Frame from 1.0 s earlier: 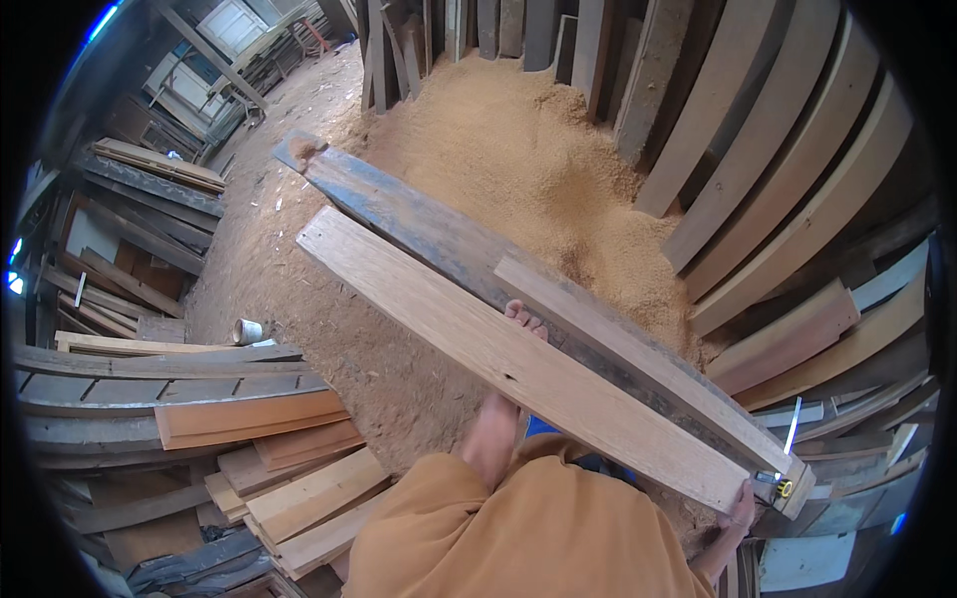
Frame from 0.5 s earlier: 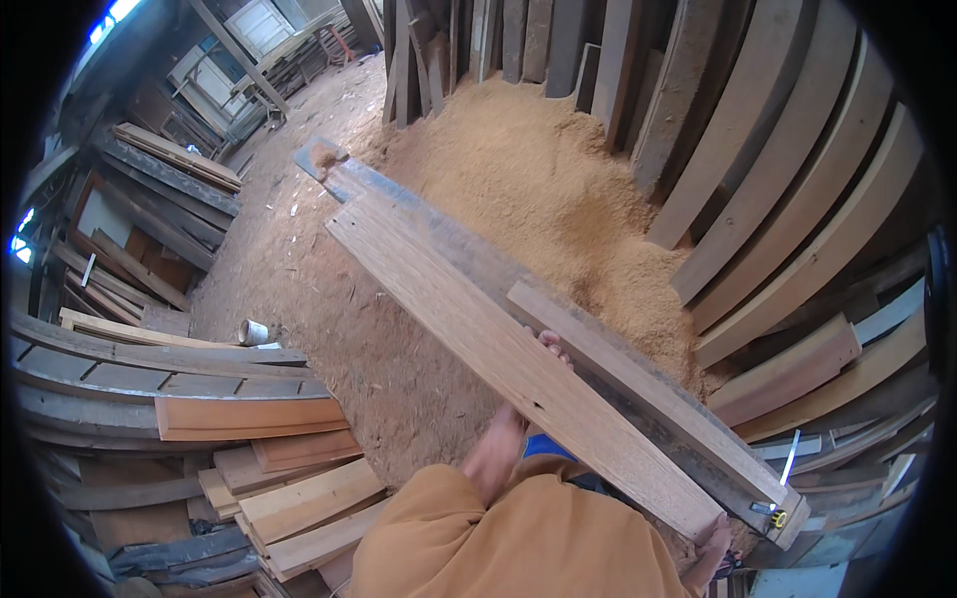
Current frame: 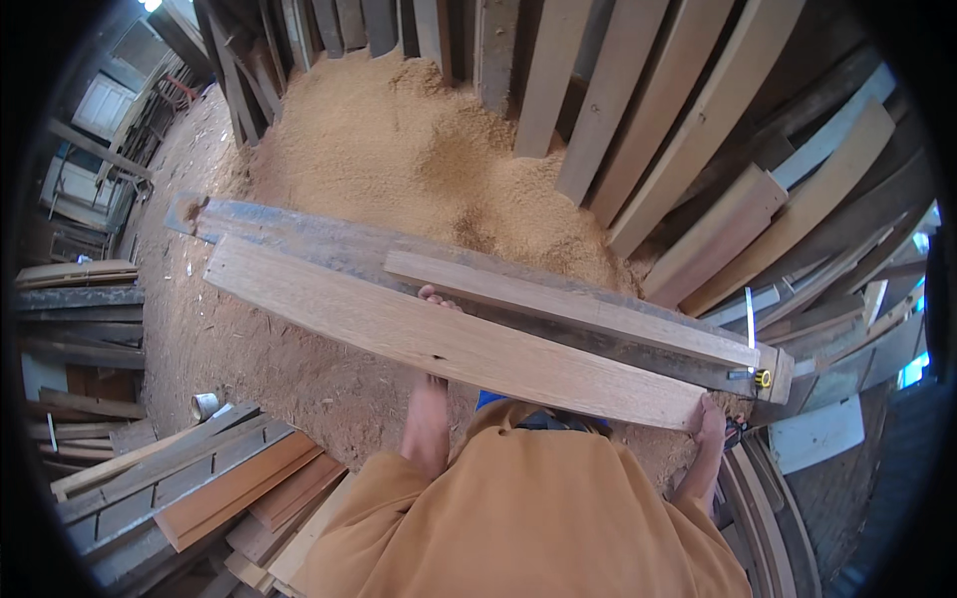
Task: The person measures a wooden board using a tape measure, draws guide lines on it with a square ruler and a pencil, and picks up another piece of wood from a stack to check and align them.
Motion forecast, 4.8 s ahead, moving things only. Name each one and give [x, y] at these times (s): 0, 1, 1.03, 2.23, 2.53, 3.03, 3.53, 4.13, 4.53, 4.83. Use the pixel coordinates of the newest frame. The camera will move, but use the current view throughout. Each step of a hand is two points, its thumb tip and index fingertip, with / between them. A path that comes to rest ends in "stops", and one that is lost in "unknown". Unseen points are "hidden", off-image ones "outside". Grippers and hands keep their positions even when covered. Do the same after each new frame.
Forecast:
wide light wooden board with a knot: [456, 344] [564, 353] [569, 353] [640, 278] [617, 284] [486, 248] [469, 269] [531, 368] [556, 347] [562, 337]
dark pencil: hidden hidden hidden hidden [802, 198] [651, 357] [629, 348] [637, 351] [651, 327] [647, 321]
left hand: [412, 305]/[425, 291] [408, 349]/[416, 334] [414, 349]/[426, 333] [500, 331]/[501, 328] [589, 363]/[579, 313] [478, 310]/[523, 275] [461, 314]/[496, 287] [420, 327]/[421, 328] [443, 312]/[444, 309] [448, 300]/[452, 301]
right hand: [704, 394]/[701, 394] [742, 357]/[727, 323] [745, 358]/[730, 324] [756, 316]/[765, 246] [694, 313]/[709, 200] [606, 410]/[621, 365] [590, 404]/[611, 375] [611, 408]/[620, 374] [630, 381]/[638, 349] [629, 373]/[636, 341]

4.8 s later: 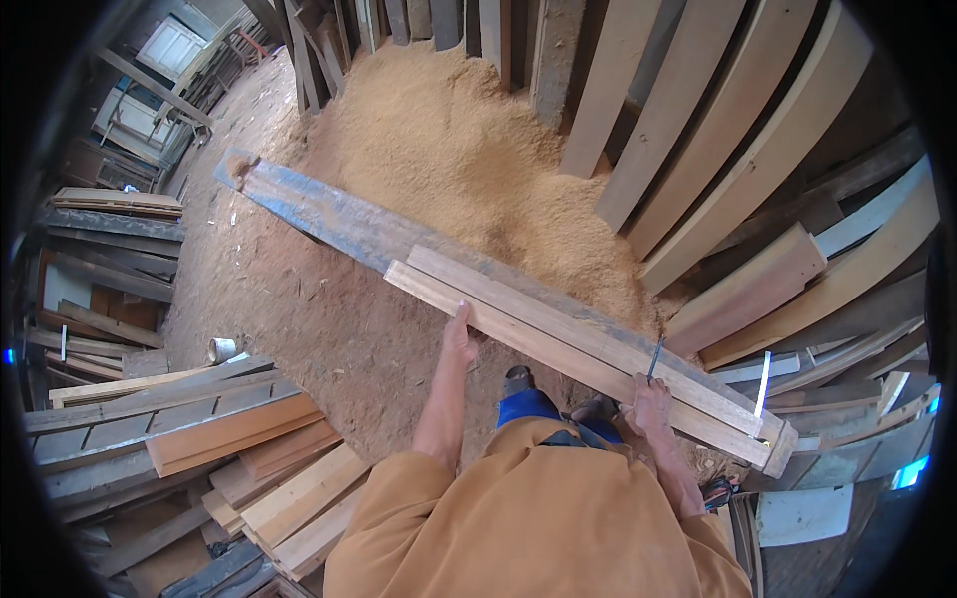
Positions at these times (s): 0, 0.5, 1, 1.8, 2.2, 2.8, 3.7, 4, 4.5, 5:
wide light wooden board with a knot: [565, 359] [569, 357] [605, 374] [600, 362] [601, 365] [571, 357] [533, 335] [527, 334] [527, 339] [536, 346]
dark pencil: [653, 362] [653, 368] [663, 372] [652, 349] [665, 370] [673, 356] [630, 326] [629, 327] [627, 327] [637, 323]
left hand: [463, 300]/[468, 300] [464, 303]/[470, 306] [556, 362]/[553, 306] [566, 370]/[618, 348] [578, 375]/[617, 362] [589, 377]/[606, 339] [374, 253]/[384, 252] [376, 259]/[386, 260] [381, 258]/[392, 258] [394, 260]/[389, 264]
right hand: [624, 409]/[638, 380] [624, 407]/[642, 373] [631, 408]/[660, 377] [627, 392]/[652, 354] [635, 405]/[663, 373] [634, 402]/[666, 359] [610, 366]/[618, 342] [611, 369]/[618, 344] [610, 370]/[617, 343] [608, 365]/[623, 335]

